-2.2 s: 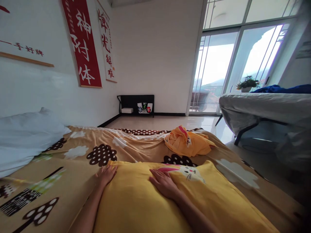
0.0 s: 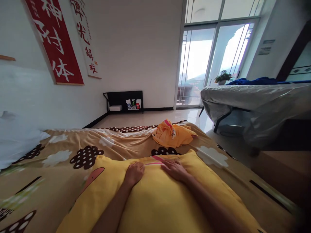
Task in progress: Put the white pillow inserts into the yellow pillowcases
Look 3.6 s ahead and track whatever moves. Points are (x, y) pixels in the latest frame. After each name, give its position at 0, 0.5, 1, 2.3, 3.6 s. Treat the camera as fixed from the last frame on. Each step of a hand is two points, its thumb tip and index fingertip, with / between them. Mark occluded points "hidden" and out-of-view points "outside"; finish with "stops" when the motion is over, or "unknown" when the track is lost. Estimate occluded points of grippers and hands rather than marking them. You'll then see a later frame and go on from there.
stuffed yellow rabbit pillow: (156, 197) (156, 197) (156, 197) (156, 197) (160, 231)
left hand: (144, 166)/(144, 168) (143, 166)/(145, 167) (143, 167)/(144, 168) (141, 163)/(143, 163) outside/(88, 218)
right hand: (162, 166)/(160, 163) (183, 164)/(181, 159) (194, 158)/(192, 151) (214, 212)/(209, 192) (223, 204)/(209, 178)

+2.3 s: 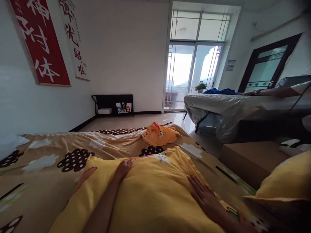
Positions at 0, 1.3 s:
stuffed yellow rabbit pillow: (146, 196) (148, 203)
left hand: (132, 160)/(134, 160) (86, 229)/(88, 204)
right hand: (190, 191)/(188, 177) (191, 176)/(183, 161)

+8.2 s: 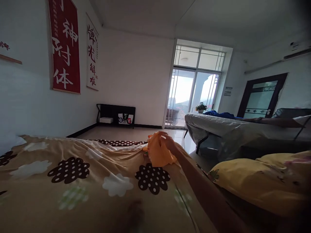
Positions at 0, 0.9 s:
empty yellow pillowcase: (158, 150) (164, 182)
right hand: (159, 136)/(156, 135) (176, 136)/(166, 127)

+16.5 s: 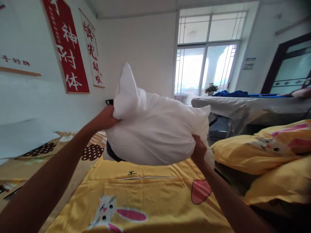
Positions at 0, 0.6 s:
white pillow insert: (155, 128) (158, 161)
left hand: (121, 119)/(123, 115) (145, 154)/(148, 150)
right hand: (190, 142)/(189, 139) (160, 146)/(160, 122)

